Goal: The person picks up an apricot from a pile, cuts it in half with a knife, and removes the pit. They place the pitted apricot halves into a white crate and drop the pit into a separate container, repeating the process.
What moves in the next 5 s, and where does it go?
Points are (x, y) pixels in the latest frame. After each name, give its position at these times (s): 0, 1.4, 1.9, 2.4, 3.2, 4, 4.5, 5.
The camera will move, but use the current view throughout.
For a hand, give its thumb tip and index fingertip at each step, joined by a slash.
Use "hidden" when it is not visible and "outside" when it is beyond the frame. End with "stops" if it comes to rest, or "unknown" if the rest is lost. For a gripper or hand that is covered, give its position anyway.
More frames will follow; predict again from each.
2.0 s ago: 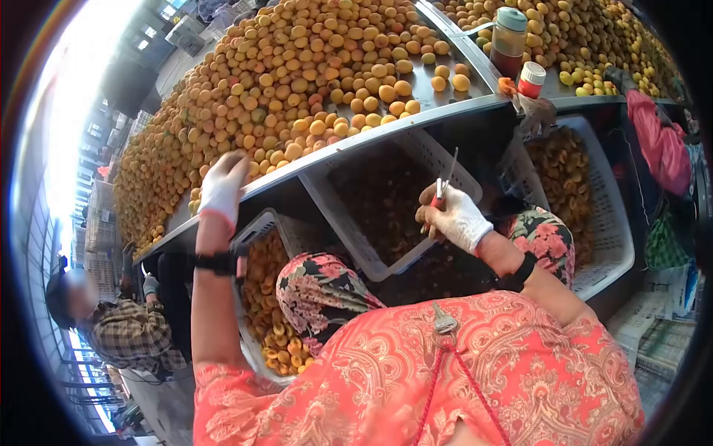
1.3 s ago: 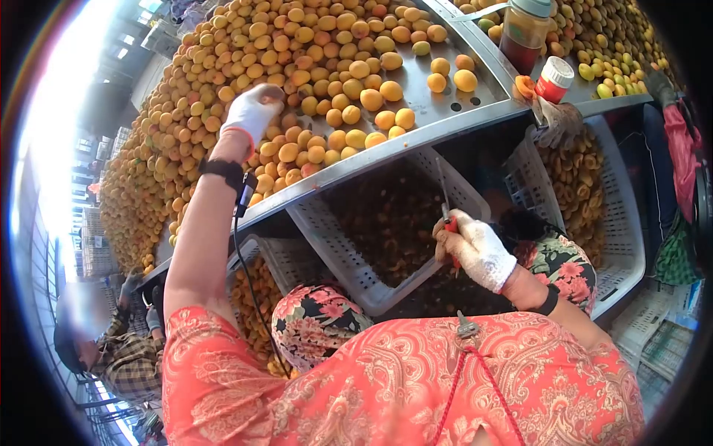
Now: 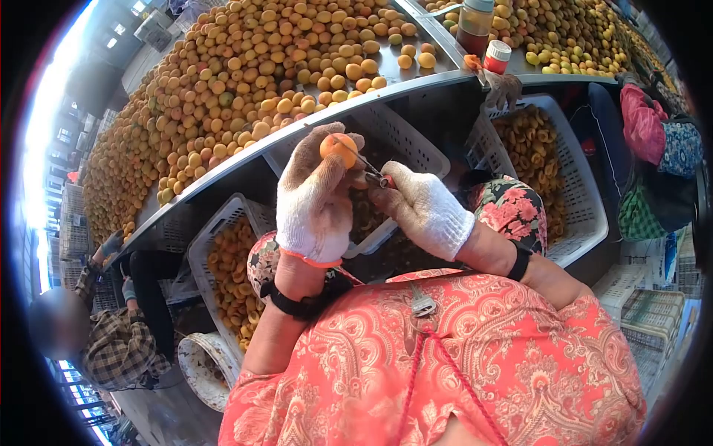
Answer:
red-handled knife: (373, 172) (387, 148) (390, 147) (384, 149) (402, 125) (413, 106) (411, 130) (412, 137)
orange apricot: (338, 151) (373, 127) (379, 130) (369, 136) hidden (391, 150) (399, 171) hidden
left hand: (342, 157)/(341, 128) (376, 132)/(371, 110) (357, 121)/(387, 129) (358, 127)/(374, 134) (389, 134)/(418, 138) (409, 153)/(404, 150) (392, 149)/(400, 158) (400, 147)/(418, 169)
right hand: (374, 195)/(386, 191) (386, 171)/(393, 165) (389, 168)/(391, 150) (392, 176)/(395, 174) (405, 152)/(423, 148) (409, 132)/(414, 134) (401, 151)/(394, 134) (415, 163)/(426, 155)

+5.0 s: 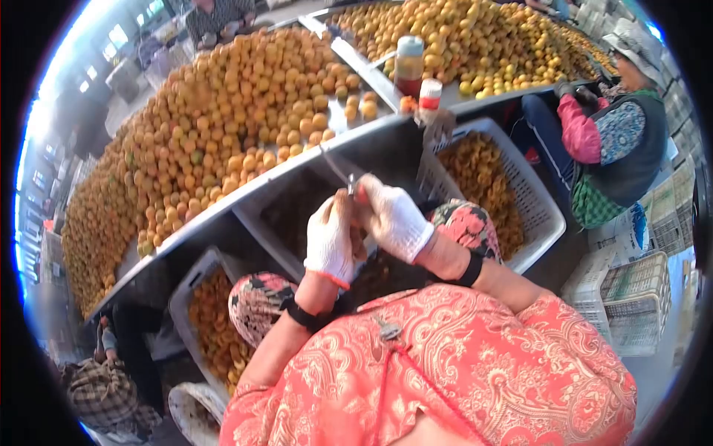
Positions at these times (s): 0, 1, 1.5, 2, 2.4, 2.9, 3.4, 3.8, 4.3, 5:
red-handled knife: (349, 182) (314, 236) (334, 196) (349, 186) (347, 172) (332, 193) (330, 200) (328, 191) (326, 184) (334, 172)
yellow-orange apricot: hidden hidden hidden hidden (270, 150) (302, 176) (307, 180) (313, 178) (306, 180) hidden
left hand: (340, 192)/(356, 207) (332, 239)/(333, 223) (194, 294)/(186, 289) (246, 166)/(238, 153) (271, 150)/(274, 143) (309, 182)/(304, 159) (301, 181)/(312, 169) (297, 176)/(320, 176) (310, 188)/(320, 193) (330, 200)/(324, 170)
right hand: (354, 203)/(362, 195) (329, 235)/(326, 222) (337, 214)/(344, 201) (349, 199)/(355, 203) (348, 187)/(349, 193) (333, 209)/(339, 208) (332, 214)/(336, 204) (340, 212)/(340, 207) (327, 210)/(327, 207) (321, 182)/(331, 175)

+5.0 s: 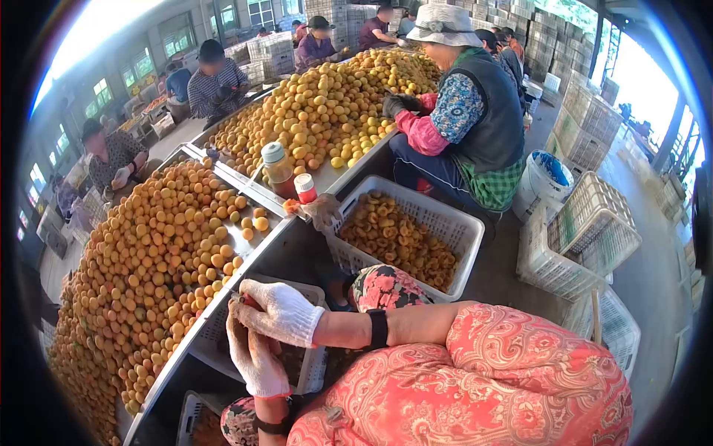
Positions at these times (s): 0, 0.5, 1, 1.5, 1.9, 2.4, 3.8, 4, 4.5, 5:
red-handled knife: (245, 299) (235, 297) (238, 295) (261, 253) (255, 270) (257, 292) (259, 328) (251, 319) (263, 305) (278, 308)
yellow-orange apricot: hidden hidden hidden (243, 324) (258, 329) (266, 318) (261, 357) (248, 360) (220, 366) hidden
left hand: (252, 321)/(239, 299) (239, 313)/(241, 301) (244, 313)/(245, 296) (230, 316)/(248, 313) (242, 312)/(256, 308) (274, 320)/(270, 323) (247, 338)/(254, 326) (247, 337)/(255, 323) (212, 364)/(215, 356) (163, 332)/(160, 327)
right hand: (238, 310)/(245, 301) (240, 309)/(244, 303) (242, 308)/(248, 304) (253, 269)/(255, 281) (248, 283)/(256, 293) (253, 305)/(258, 314) (263, 346)/(254, 335) (261, 340)/(253, 331) (259, 324)/(271, 320) (281, 319)/(288, 319)

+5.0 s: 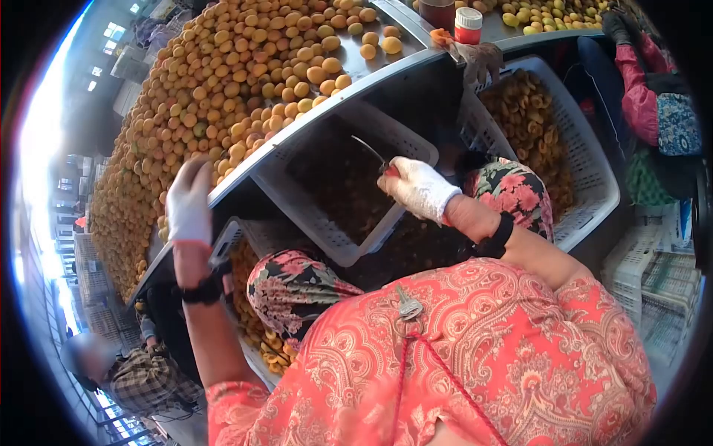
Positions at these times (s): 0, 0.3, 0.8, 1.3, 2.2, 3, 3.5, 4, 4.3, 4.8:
red-handled knife: (382, 163) (390, 162) (402, 127) (366, 175) (343, 193) (348, 179) (347, 181) (346, 175) (369, 182) (356, 128)
yellow-orange apricot: hidden (329, 68) (324, 75) (319, 160) (303, 183) (321, 170) (320, 163) (329, 163) (309, 172) hidden
left hand: (207, 167)/(208, 159) (321, 82)/(333, 68) (325, 88)/(330, 63) (321, 170)/(328, 134) (299, 190)/(305, 159) (313, 172)/(330, 156) (295, 161)/(329, 156) (300, 155)/(332, 158) (281, 162)/(315, 160) (339, 174)/(362, 145)
right hand: (381, 180)/(389, 182) (389, 178)/(399, 182) (400, 144)/(399, 152) (365, 200)/(379, 199) (349, 216)/(354, 201) (353, 211)/(357, 195) (358, 205)/(363, 191) (352, 203)/(363, 185) (355, 204)/(368, 201) (338, 156)/(352, 165)

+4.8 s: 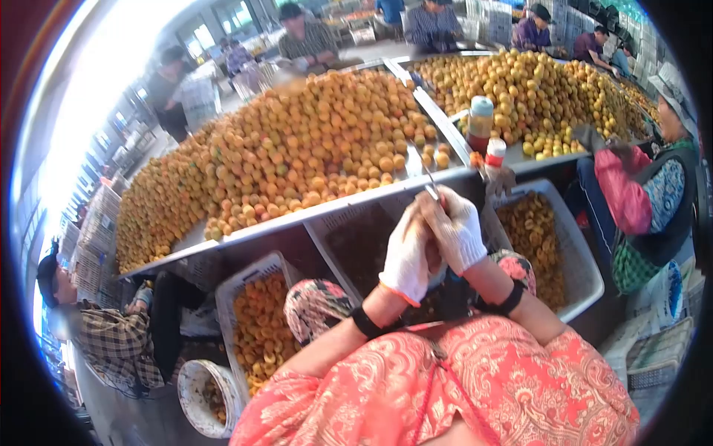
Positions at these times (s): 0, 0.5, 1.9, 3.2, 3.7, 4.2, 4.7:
red-handled knife: (433, 190) (424, 189) (410, 222) (417, 217) (395, 219) (382, 226) (393, 225)
yellow-orange apricot: hidden hidden (393, 204) (402, 206) (384, 211) (357, 219) (370, 213)
left hand: (423, 205)/(432, 199) (408, 201)/(422, 204) (387, 201)/(393, 193) (405, 207)/(405, 202) (389, 219)/(385, 209) (347, 219)/(354, 210) (355, 212)/(376, 206)
right hand: (424, 198)/(425, 209) (415, 197)/(422, 206) (408, 238)/(414, 236) (417, 232)/(414, 227) (392, 231)/(397, 242) (378, 242)/(380, 240) (393, 242)/(393, 237)

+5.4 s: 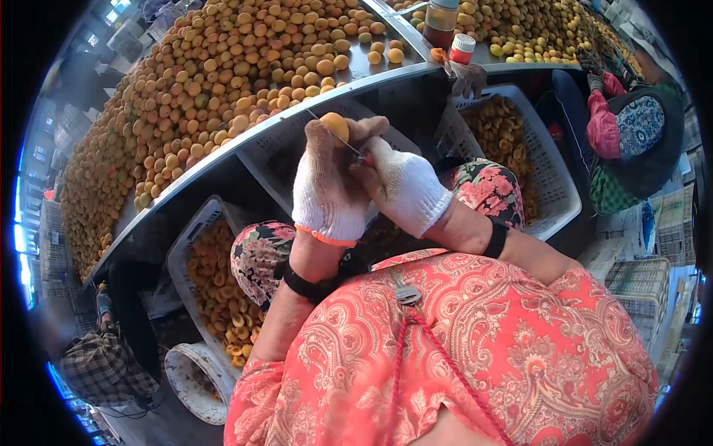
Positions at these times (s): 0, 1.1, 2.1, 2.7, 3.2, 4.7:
red-handled knife: (354, 152) (421, 87) (445, 108) (392, 156) (390, 154) (391, 140)
yellow-orange apricot: (333, 129) hidden (384, 125) (350, 131) (355, 125) (380, 127)
left hand: (316, 123)/(355, 119) (396, 116)/(405, 103) (389, 129)/(390, 105) (363, 138)/(354, 112) (368, 137)/(357, 106) (378, 124)/(384, 125)
right hand: (355, 170)/(365, 155) (408, 102)/(408, 108) (442, 126)/(433, 137) (394, 180)/(404, 181) (390, 179)/(401, 177) (390, 163)/(397, 161)

